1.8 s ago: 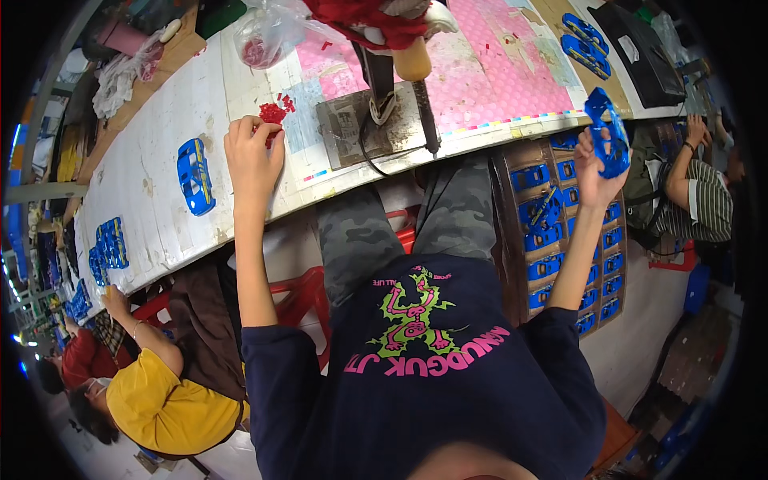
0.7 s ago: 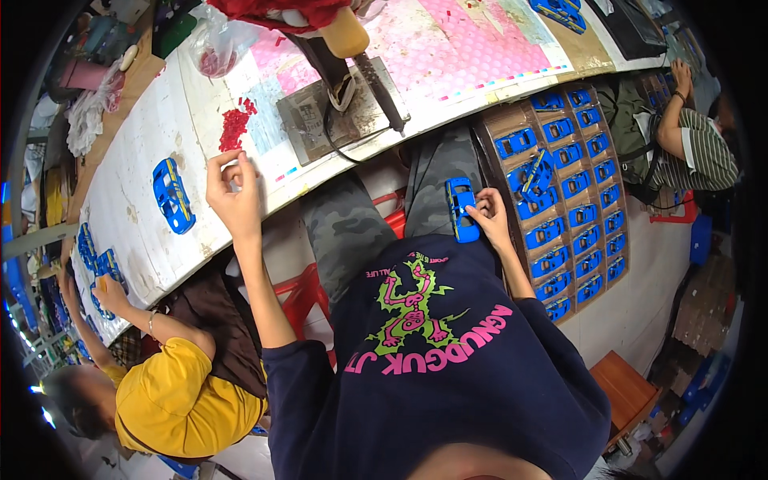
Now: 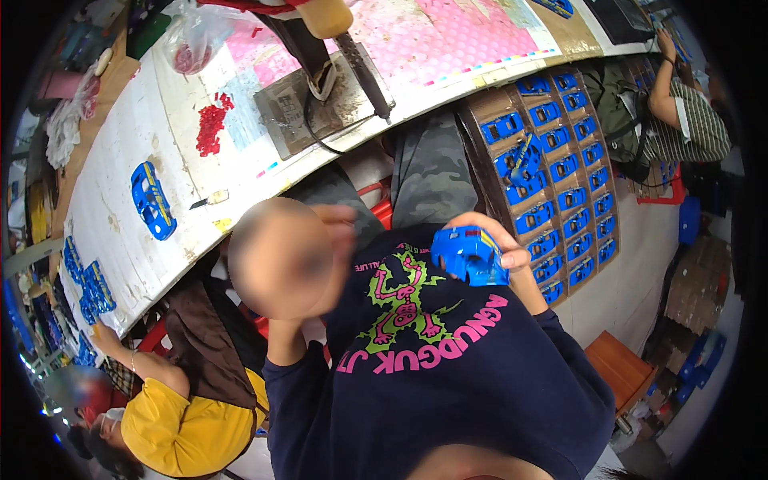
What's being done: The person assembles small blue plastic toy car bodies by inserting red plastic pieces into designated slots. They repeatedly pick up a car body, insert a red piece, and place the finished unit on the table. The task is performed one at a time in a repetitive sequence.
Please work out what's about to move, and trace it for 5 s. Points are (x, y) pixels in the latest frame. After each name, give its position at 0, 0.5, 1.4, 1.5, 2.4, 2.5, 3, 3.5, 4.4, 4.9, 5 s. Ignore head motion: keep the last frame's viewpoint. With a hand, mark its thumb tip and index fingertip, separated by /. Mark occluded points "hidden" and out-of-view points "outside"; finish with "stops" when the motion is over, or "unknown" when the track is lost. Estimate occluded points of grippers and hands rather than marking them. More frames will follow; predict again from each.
blue toy car body: (469, 256) (469, 294) (473, 308) (474, 299) (429, 139) (429, 126) (439, 114) (444, 130) stops
left hand: (339, 228)/(340, 221) (424, 299)/(434, 298) (451, 347)/(450, 299) (454, 332)/(447, 290) (362, 177)/(374, 162) (355, 168)/(373, 150) (343, 153)/(378, 134) (339, 149)/(382, 131) (341, 142)/(384, 129) stops
right hand: (508, 263)/(443, 229) (525, 282)/(428, 268) (526, 286)/(436, 276) (527, 281)/(433, 266) (434, 165)/(439, 126) (431, 153)/(439, 116) (428, 148)/(449, 92) (432, 167)/(447, 92) stops

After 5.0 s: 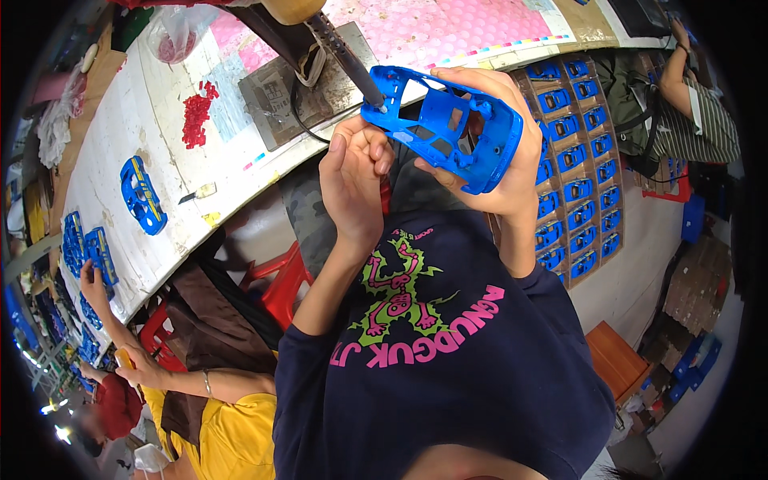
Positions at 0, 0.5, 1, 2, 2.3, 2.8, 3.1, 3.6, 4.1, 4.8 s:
blue toy car body: (442, 127) (443, 128) (441, 143) (127, 155) (142, 158) (118, 178) (124, 191) stops
blue toy car body: hidden hidden hidden outside outside outside outside outside (599, 176) (452, 319)
left hand: (328, 131)/(376, 115) (331, 130)/(379, 114) (369, 165)/(384, 150) (139, 157)/(130, 160) (154, 158)/(130, 166) (144, 171)/(121, 164) (189, 141)/(187, 135) (208, 129)/(202, 129) (172, 148)/(177, 146) (392, 298)/(406, 286)
right hand: (424, 161)/(447, 76) (427, 165)/(451, 77) (433, 169)/(460, 114) (495, 83)/(488, 69) (532, 3)/outside outside outside (596, 18)/(581, 11) (641, 163)/(609, 129) (451, 337)/(450, 252)

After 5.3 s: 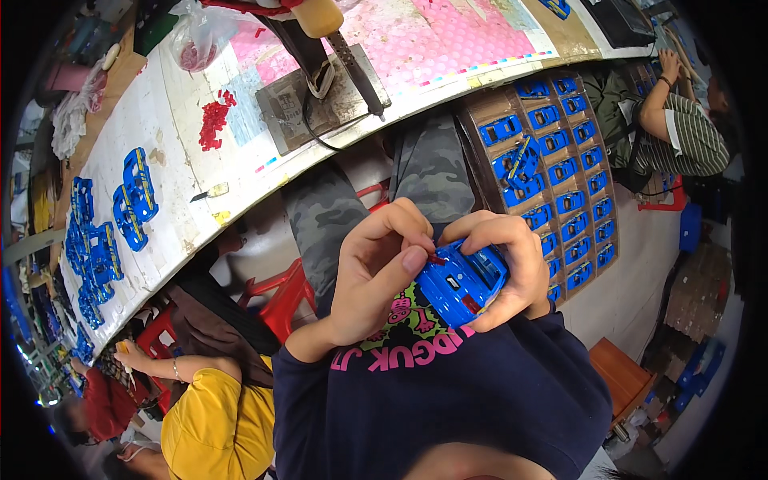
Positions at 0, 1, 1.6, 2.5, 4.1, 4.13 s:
blue toy car body: (461, 282) (460, 305) (488, 301) (429, 215) (433, 116) (433, 116)
small red plastic piece: (436, 258) (424, 300) (467, 304) hidden hidden hidden
left hand: (425, 255)/(425, 252) (411, 307)/(409, 279) (459, 343)/(464, 284) (382, 213)/(376, 212) (368, 163)/(378, 124) (369, 163)/(378, 124)
right hand: (452, 319)/(466, 242) (460, 334)/(468, 266) (494, 340)/(486, 260) (485, 202)/(431, 188) (423, 146)/(434, 81) (423, 145)/(435, 81)

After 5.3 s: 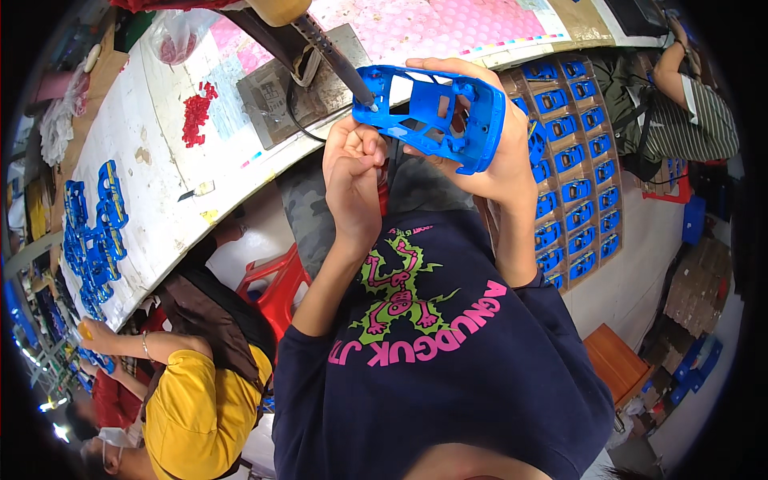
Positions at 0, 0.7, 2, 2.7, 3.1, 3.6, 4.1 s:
blue toy car body: (428, 116) (429, 117) (227, 235) (126, 185) stops
blue toy car body: hidden hidden outside outside outside (629, 154) (482, 304)
small red plastic piece: hidden hidden hidden hidden hidden (204, 189) (428, 285)
left hand: (366, 157)/(370, 111) (365, 155)/(371, 111) (191, 248)/(206, 196) (152, 155)/(141, 144) (184, 143)/(180, 142) (208, 197)/(194, 191) (410, 284)/(418, 276)
right hand: (422, 143)/(431, 70) (420, 145)/(434, 69) (468, 164)/(470, 144) outside outside/(562, 6) (661, 160)/(625, 112) (514, 335)/(461, 221)

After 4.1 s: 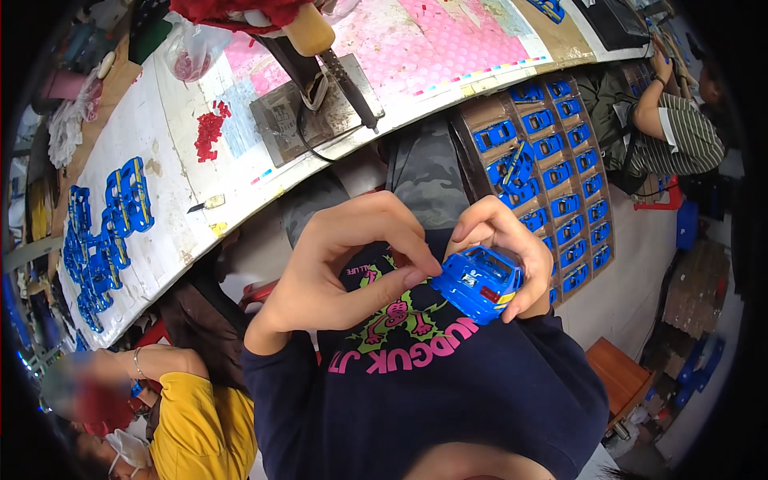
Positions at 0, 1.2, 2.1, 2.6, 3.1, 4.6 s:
blue toy car body: (478, 283) (459, 313) (497, 310) (439, 219) (417, 156) (423, 127)
left hand: (413, 279)/(421, 270) (419, 321)/(427, 284) (458, 321)/(477, 304) (395, 219)/(387, 212) (367, 201)/(366, 182) (364, 166)/(372, 134)
right hand: (510, 330)/(456, 226) (468, 346)/(442, 239) (512, 347)/(460, 274) (486, 199)/(427, 188) (424, 179)/(412, 151) (411, 160)/(425, 97)

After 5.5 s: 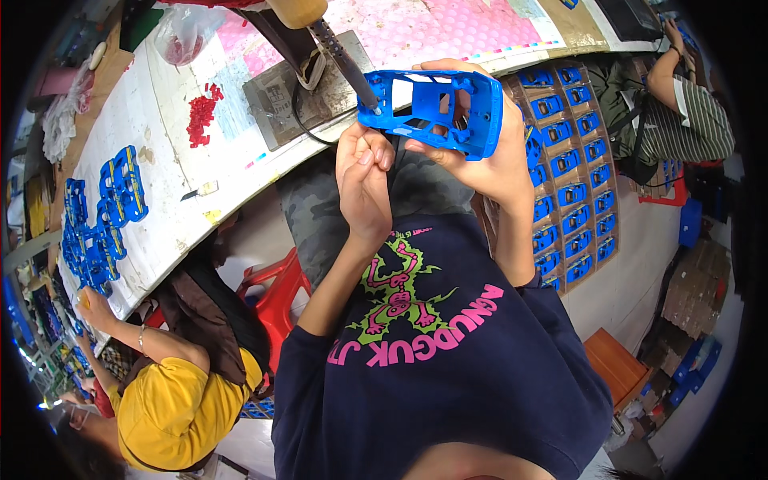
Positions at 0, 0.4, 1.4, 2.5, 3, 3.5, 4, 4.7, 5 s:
blue toy car body: (430, 113) (430, 112) (443, 172) (137, 160) (135, 169) stops
blue toy car body: hidden hidden hidden outside outside (529, 17) (547, 78) (423, 359) (400, 398)
small red plastic piece: hidden hidden hidden hidden hidden hidden hidden (383, 339) (406, 338)
left hand: (364, 151)/(372, 114) (365, 149)/(374, 114) (388, 186)/(393, 183) (151, 150)/(125, 149) (165, 160)/(160, 153) (202, 148)/(192, 148) (191, 162)/(182, 160) (357, 345)/(361, 318) (385, 344)/(393, 319)
right hand: (420, 145)/(431, 76) (423, 144)/(433, 75) (431, 193)/(455, 148) (533, 55)/(532, 50) outside (559, 23)/(547, 24) (565, 58)/(525, 52) (537, 296)/(421, 288) (541, 295)/(423, 295)

